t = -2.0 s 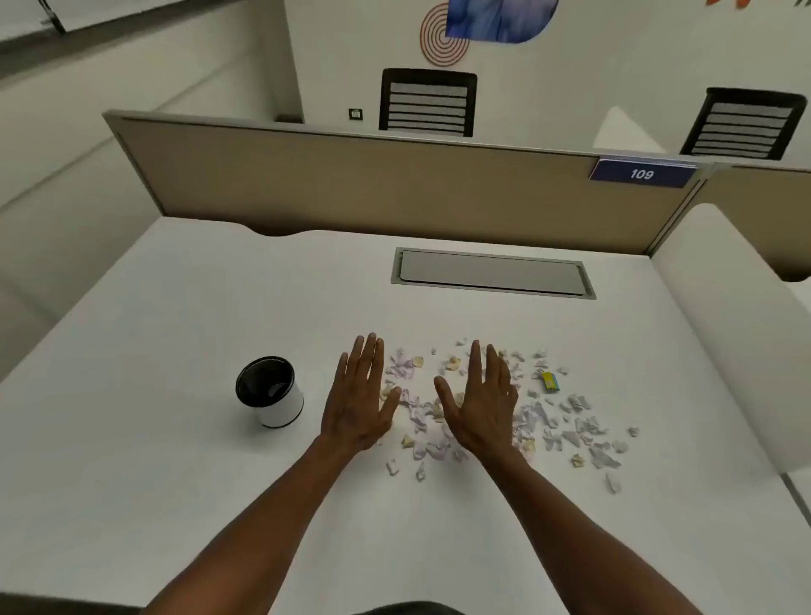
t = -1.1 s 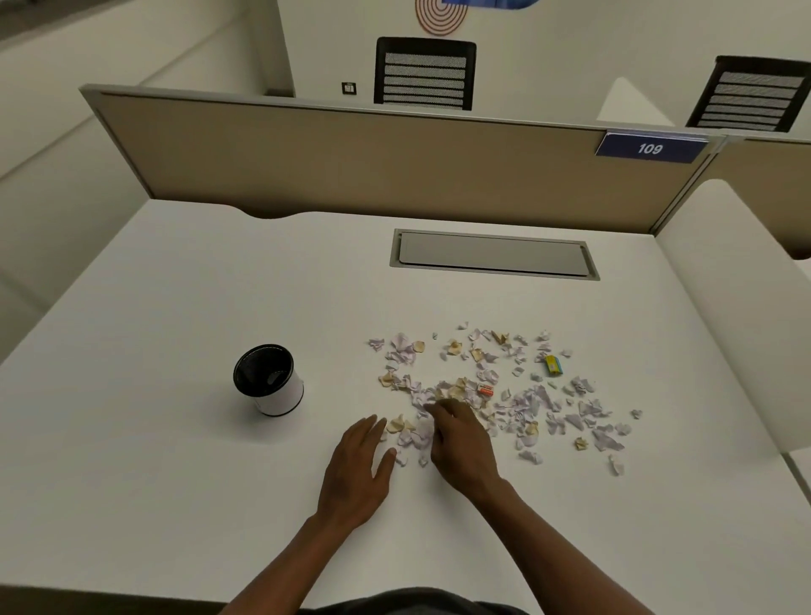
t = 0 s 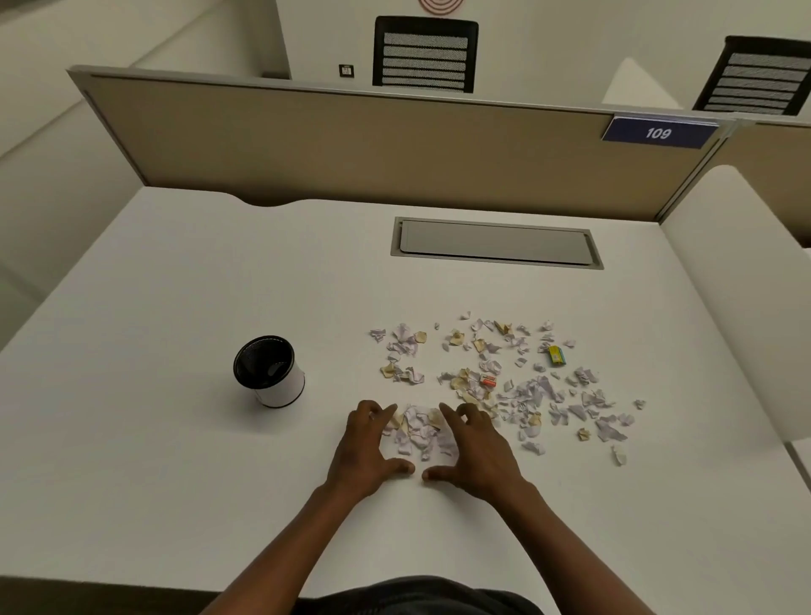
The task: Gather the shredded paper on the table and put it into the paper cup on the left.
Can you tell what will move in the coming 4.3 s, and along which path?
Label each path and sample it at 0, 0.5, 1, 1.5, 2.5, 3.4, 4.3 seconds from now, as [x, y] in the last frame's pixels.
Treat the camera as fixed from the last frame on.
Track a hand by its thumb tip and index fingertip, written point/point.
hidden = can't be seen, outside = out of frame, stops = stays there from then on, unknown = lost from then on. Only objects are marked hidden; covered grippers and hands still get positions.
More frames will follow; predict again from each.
bunch of paper scraps: [419, 431] [415, 428] [394, 419] [292, 359] hidden [272, 376] [272, 376]
bunch of paper scraps: [403, 347] [403, 347] [403, 347] [403, 347] [403, 347] [403, 347] [392, 390]
left hand: [417, 464]/[393, 403] [410, 438]/[408, 411] [398, 425]/[391, 401] [292, 369]/[284, 346] [286, 374]/[285, 359] [367, 417]/[365, 378] [387, 361]/[395, 333]
right hand: [420, 472]/[441, 402] [415, 436]/[414, 416] [396, 426]/[392, 411] [291, 369]/[292, 359] [342, 359]/[330, 355] [413, 399]/[393, 382] [430, 352]/[413, 333]

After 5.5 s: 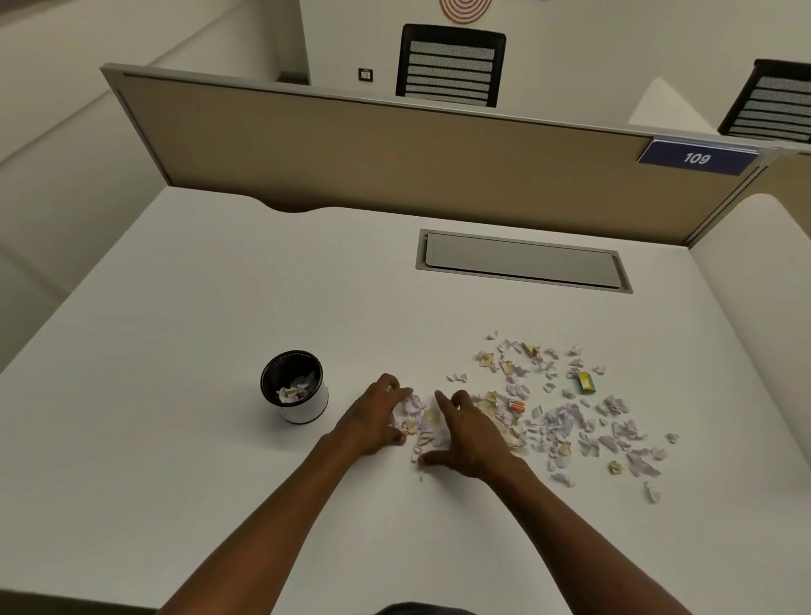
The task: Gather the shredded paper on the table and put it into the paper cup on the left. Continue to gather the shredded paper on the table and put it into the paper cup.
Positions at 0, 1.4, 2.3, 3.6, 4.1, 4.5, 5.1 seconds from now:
bunch of paper scraps: [418, 421] [299, 370] hidden hidden hidden hidden hidden
bunch of paper scraps with an orange piece: [508, 413] [508, 413] [508, 413] [475, 444] [473, 439] [458, 435] [466, 444]
left hand: [407, 438]/[408, 388] [305, 379]/[296, 360] [345, 397]/[335, 373] [445, 422]/[455, 404] [434, 450]/[411, 404] [436, 472]/[436, 420] [446, 458]/[453, 405]
right hand: [418, 461]/[440, 392] [306, 378]/[306, 358] [415, 399]/[416, 385] [518, 409]/[508, 380] [483, 456]/[506, 411] [462, 453]/[476, 409] [464, 480]/[489, 415]

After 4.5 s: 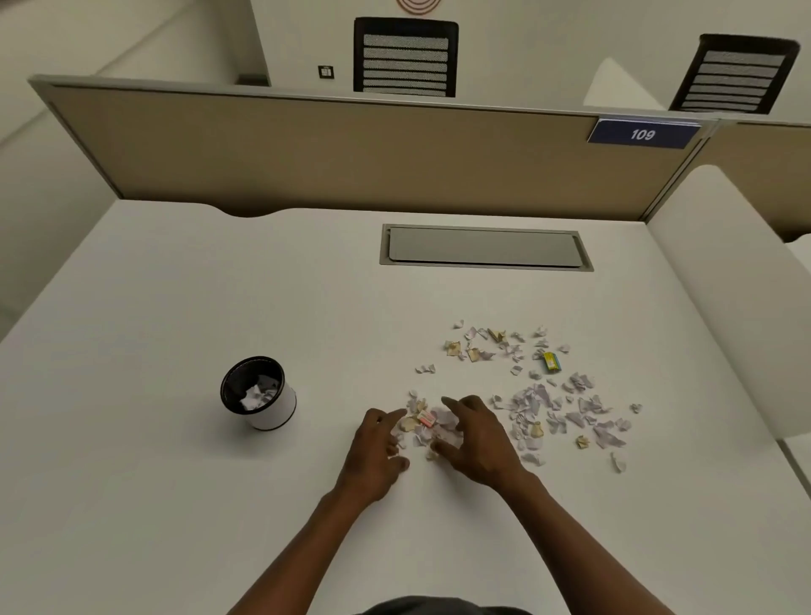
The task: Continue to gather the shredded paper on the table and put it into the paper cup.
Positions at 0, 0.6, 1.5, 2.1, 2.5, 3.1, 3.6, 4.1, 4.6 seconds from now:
bunch of paper scraps with an orange piece: [427, 425] [436, 433] [416, 429] [302, 371] [249, 376] [257, 392] stops
left hand: [407, 464]/[405, 412] [417, 449]/[421, 396] [414, 432]/[414, 415] [296, 376]/[289, 361] [246, 386]/[242, 367] [236, 395]/[233, 363] [354, 447]/[326, 405] [391, 437]/[367, 394] [399, 416]/[362, 383]
right hand: [432, 443]/[444, 398] [435, 469]/[457, 403] [409, 436]/[414, 427] [293, 379]/[299, 374] [250, 386]/[253, 366] [303, 379]/[279, 369] [413, 436]/[406, 426] [437, 412]/[433, 401] [448, 394]/[432, 361]

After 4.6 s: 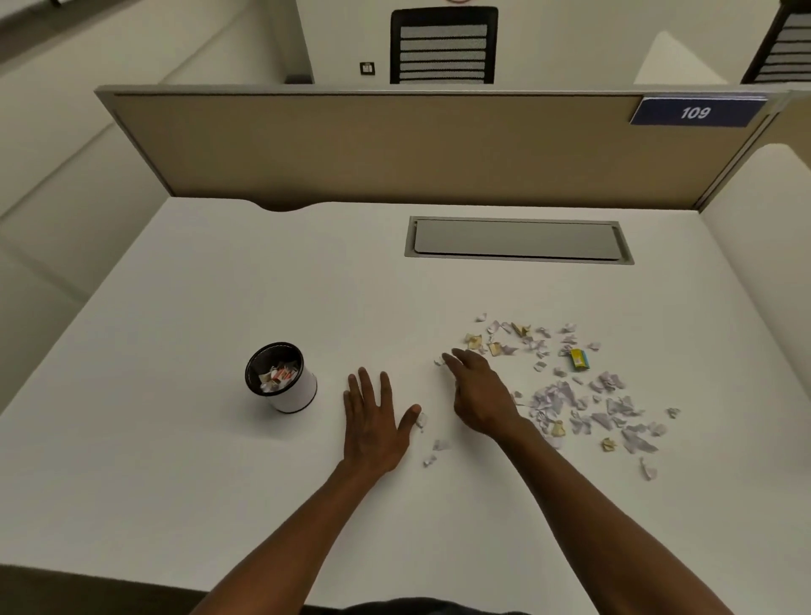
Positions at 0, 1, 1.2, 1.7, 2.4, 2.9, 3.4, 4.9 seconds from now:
bunch of white and yellow paper scraps: [495, 339] [448, 394] [451, 392] [447, 395] [442, 398] [445, 424] [430, 434] [288, 361]
left hand: [414, 406]/[380, 372] [475, 333]/[470, 310] [487, 333]/[489, 311] [475, 379]/[482, 358] [410, 393]/[412, 380] [425, 439]/[407, 396] [431, 445]/[430, 422] [296, 363]/[285, 353]
right hand: [465, 387]/[450, 353] [457, 403]/[446, 383] [477, 393]/[467, 376] [505, 344]/[504, 317] [479, 400]/[460, 378] [450, 440]/[468, 397] [434, 453]/[431, 415] [291, 376]/[293, 363]

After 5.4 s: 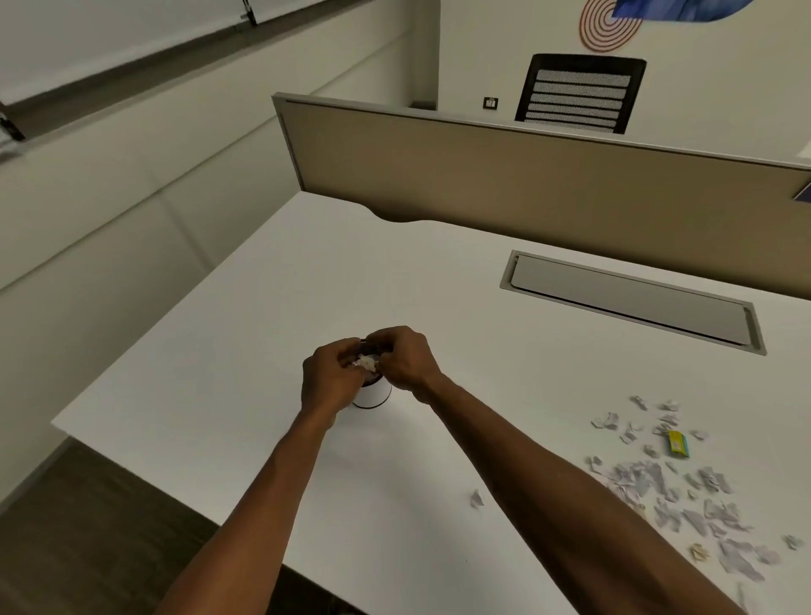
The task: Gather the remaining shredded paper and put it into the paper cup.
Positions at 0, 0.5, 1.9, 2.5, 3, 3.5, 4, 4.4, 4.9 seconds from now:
bunch of white paper scraps: [636, 483] [636, 483] [609, 500] [611, 507] [592, 506] [585, 511] [580, 505] [557, 485] [431, 391]
left hand: [367, 367]/[366, 344] [478, 459]/[473, 425] [534, 514]/[540, 493] [591, 456]/[606, 437] [565, 464]/[583, 462] [552, 525]/[576, 462] [580, 509]/[577, 495] [557, 488]/[554, 476] [430, 394]/[431, 380]
right hand: [382, 363]/[368, 347] [570, 450]/[557, 435] [625, 531]/[615, 485] [640, 525]/[640, 481] [608, 516]/[604, 480] [576, 552]/[607, 490] [569, 505]/[576, 494] [543, 488]/[549, 481] [424, 400]/[429, 389]

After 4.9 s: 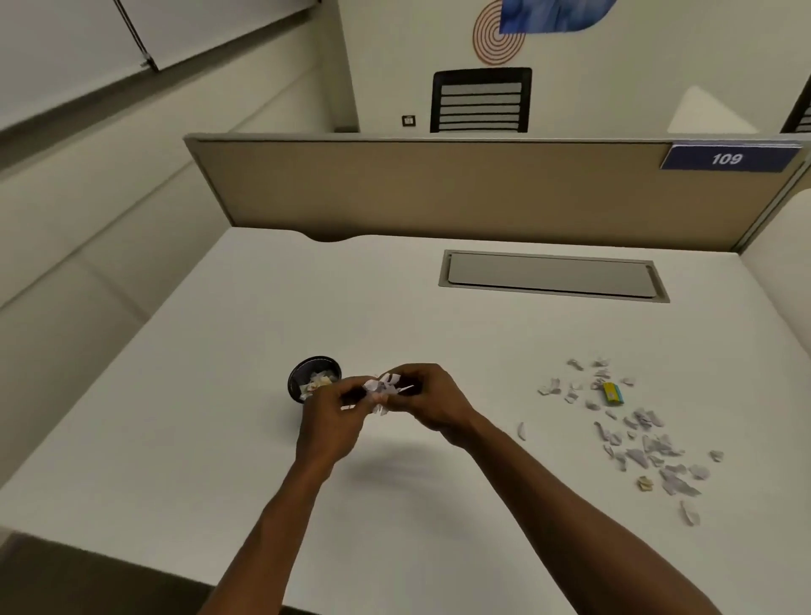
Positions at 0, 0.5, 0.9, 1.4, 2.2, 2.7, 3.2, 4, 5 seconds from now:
bunch of white paper scraps: [381, 389] [316, 376] stops
bunch of white paper scraps: hidden hidden hidden [643, 455] [645, 457] [613, 465] [580, 473] [542, 455] [549, 469]
left hand: [381, 393]/[380, 379] [308, 380]/[309, 364] [302, 390]/[312, 362] [424, 414]/[429, 388] [537, 480]/[536, 452] [529, 416]/[541, 404] [566, 414]/[580, 394] [502, 442]/[508, 417] [533, 498]/[539, 439]
right hand: [376, 399]/[380, 389] [320, 380]/[322, 368] [381, 381]/[352, 354] [551, 471]/[537, 424] [653, 508]/[657, 469] [612, 477]/[609, 429] [617, 464]/[604, 432] [579, 471]/[562, 437] [558, 501]/[574, 451]

